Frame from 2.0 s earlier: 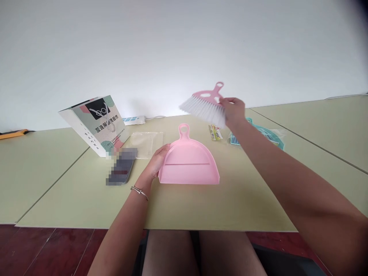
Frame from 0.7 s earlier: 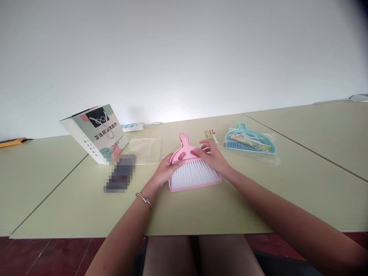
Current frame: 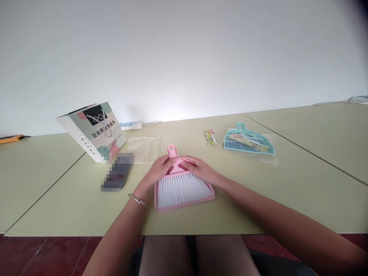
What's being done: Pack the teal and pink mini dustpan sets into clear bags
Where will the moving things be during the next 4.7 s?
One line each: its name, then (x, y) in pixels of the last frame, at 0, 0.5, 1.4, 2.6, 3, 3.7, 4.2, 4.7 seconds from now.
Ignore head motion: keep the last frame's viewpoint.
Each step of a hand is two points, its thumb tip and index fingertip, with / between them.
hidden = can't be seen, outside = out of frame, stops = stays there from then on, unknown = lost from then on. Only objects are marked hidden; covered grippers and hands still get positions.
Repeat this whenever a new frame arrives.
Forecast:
pink dustpan: (181, 182) (181, 183) (190, 169) (183, 163) (184, 164) (178, 153) (196, 141) (209, 138)
pink brush with white bristles: (179, 178) (179, 179) (188, 165) (182, 159) (182, 160) (177, 149) (195, 138) (207, 135)
yellow-green label card: (210, 137) (210, 137) (210, 137) (184, 172) (185, 175) (180, 154) (200, 140) (211, 137)
clear plastic bag: (142, 150) (142, 150) (142, 150) (142, 150) (142, 150) (159, 150) (169, 151) (182, 179)
left hand: (178, 158)/(172, 167) (179, 158)/(177, 164) (180, 158)/(182, 157) (174, 151)/(178, 155) (171, 149)/(178, 156) (175, 155)/(168, 146) (177, 156)/(172, 147) (181, 176)/(177, 161)
right hand: (181, 163)/(174, 160) (180, 162)/(175, 161) (192, 149)/(186, 149) (192, 173)/(195, 179) (188, 167)/(191, 167) (198, 142)/(207, 133) (209, 137)/(211, 135) (220, 133)/(221, 131)

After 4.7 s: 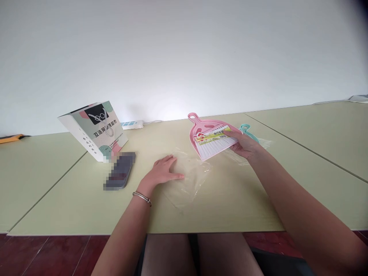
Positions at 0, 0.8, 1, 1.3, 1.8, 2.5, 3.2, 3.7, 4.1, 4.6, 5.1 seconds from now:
pink dustpan: (211, 137) (215, 176) (207, 178) (194, 167) (188, 165) (190, 157) (191, 163) (188, 162) (188, 158) (189, 151) (190, 147)
pink brush with white bristles: (209, 134) (212, 174) (204, 175) (191, 164) (186, 162) (189, 153) (190, 160) (187, 159) (187, 156) (188, 150) (190, 147)
yellow-green label card: (213, 136) (221, 173) (209, 174) (196, 162) (192, 165) (193, 155) (192, 162) (190, 160) (188, 153) (188, 148) (188, 144)
clear plastic bag: (184, 178) (176, 159) (170, 148) (168, 142) (176, 142) (181, 141) (188, 151) (187, 151) (187, 149) (189, 148) (190, 148)
left hand: (183, 175)/(178, 160) (166, 159)/(170, 164) (170, 156)/(173, 159) (177, 157)/(183, 157) (180, 161)/(188, 160) (186, 155)/(177, 146) (182, 163)/(165, 152) (179, 158)/(167, 154) (176, 157)/(168, 154) (174, 161)/(175, 153) (175, 151)/(170, 159)
right hand: (222, 132)/(223, 129) (221, 157)/(216, 157) (214, 160)/(210, 160) (206, 155)/(202, 154) (200, 156)/(197, 155) (202, 152)/(200, 150) (203, 153)/(197, 154) (201, 162)/(198, 158) (203, 158)/(197, 154) (207, 159)/(202, 149) (204, 151)/(208, 156)

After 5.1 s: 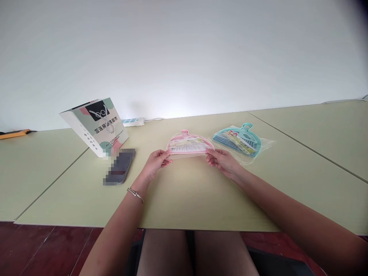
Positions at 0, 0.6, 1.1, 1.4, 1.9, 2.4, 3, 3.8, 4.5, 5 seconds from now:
pink dustpan: (189, 146) (189, 147) (194, 163) (196, 165) (184, 155) (185, 153) (180, 159) (190, 151) (199, 141) (198, 139)
pink brush with white bristles: (189, 145) (188, 146) (194, 161) (196, 162) (184, 153) (184, 152) (179, 158) (189, 150) (197, 139) (197, 138)
yellow-green label card: (187, 143) (187, 144) (194, 165) (198, 166) (185, 153) (183, 152) (182, 162) (197, 154) (205, 154) (198, 165)
clear plastic bag: (189, 146) (189, 148) (194, 164) (197, 165) (185, 156) (185, 155) (182, 162) (189, 151) (141, 132) (140, 138)
left hand: (173, 149)/(169, 157) (179, 167)/(180, 170) (184, 187)/(182, 187) (185, 182)/(182, 184) (176, 164)/(175, 167) (176, 163)/(171, 150) (171, 148)/(165, 143) (155, 138)/(155, 145) (129, 138)/(129, 143) (171, 142)/(173, 138)
right hand: (203, 149)/(207, 155) (201, 156)/(207, 156) (195, 197)/(197, 191) (205, 194)/(212, 193) (203, 163)/(209, 166) (202, 155)/(204, 146) (201, 153)/(202, 150) (204, 149)/(209, 148) (211, 142)/(217, 143) (210, 141)/(216, 140)

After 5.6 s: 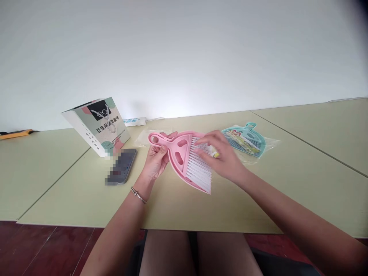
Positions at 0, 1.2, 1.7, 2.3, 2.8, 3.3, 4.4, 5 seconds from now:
pink dustpan: (187, 159) (154, 146) (163, 144) stops
pink brush with white bristles: (187, 156) (173, 140) (180, 142) (184, 137) stops
teal dustpan: (244, 140) (244, 140) (244, 140) (230, 141) (216, 142) (173, 152) (207, 144) (222, 123)
teal brush with blue bristles: (243, 139) (243, 139) (243, 139) (229, 140) (214, 141) (171, 151) (205, 142) (221, 126)
yellow-green label card: (244, 142) (244, 142) (244, 142) (232, 143) (220, 143) (177, 147) (212, 136) (222, 127)
clear plastic bag: (247, 143) (247, 143) (247, 143) (235, 147) (221, 151) (177, 156) (145, 130) (148, 139)
left hand: (166, 144)/(167, 138) (161, 146)/(154, 145) (132, 161)/(127, 146) (146, 146)/(144, 138) (162, 140)/(163, 137) (156, 141)/(155, 143) (134, 141)/(133, 145) (159, 149)/(143, 136)
right hand: (196, 148)/(195, 143) (195, 138)/(188, 142) (201, 140)/(191, 142) unknown

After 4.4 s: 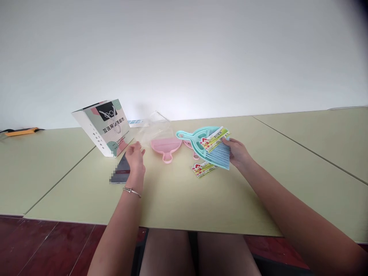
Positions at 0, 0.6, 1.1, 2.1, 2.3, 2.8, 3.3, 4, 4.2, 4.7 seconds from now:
teal dustpan: (209, 146) (225, 126) (208, 140) (205, 157) (203, 156) (199, 160) (169, 140) (175, 167) (180, 180) (187, 189)
teal brush with blue bristles: (208, 145) (224, 130) (207, 138) (202, 157) (201, 156) (200, 157) (212, 130) (207, 136) (224, 135) (220, 139)
yellow-green label card: (214, 140) (225, 131) (218, 135) (227, 147) stops
clear plastic bag: (151, 131) (150, 144) stops
left hand: (139, 142)/(137, 146) (162, 150)/(147, 137) (166, 144)/(162, 138) (191, 167)/(189, 153) (193, 166)/(189, 151) (198, 172)/(202, 154) (169, 146)/(161, 141) (153, 138)/(161, 137) (163, 143)/(172, 146) (182, 148)/(187, 153)
right hand: (217, 139)/(220, 140) (237, 128)/(241, 129) (225, 132)/(224, 132) (196, 161)/(195, 153) (195, 162)/(196, 153) (198, 163)/(197, 157) (215, 140)/(207, 135) (208, 146)/(201, 142) (217, 140)/(217, 135) (231, 139)/(227, 135)

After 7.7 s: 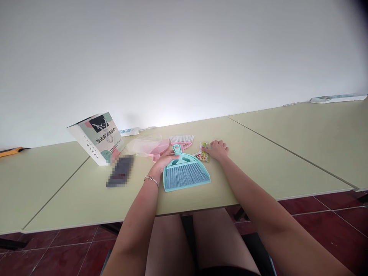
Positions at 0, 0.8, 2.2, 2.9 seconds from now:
teal dustpan: (185, 171) (183, 159) (198, 142) (189, 151)
teal brush with blue bristles: (183, 166) (179, 156) (194, 139) (186, 149)
yellow-green label card: (205, 150) (182, 160) (203, 141) (194, 148)
clear plastic bag: (143, 147) (143, 147) (155, 144) (149, 144)
left hand: (181, 157)/(180, 153) (174, 146)/(168, 145) (154, 152)/(158, 154) (152, 152)/(153, 155)
right hand: (203, 148)/(210, 146) (180, 159)/(183, 142) (198, 140)/(199, 139) (191, 147)/(190, 145)

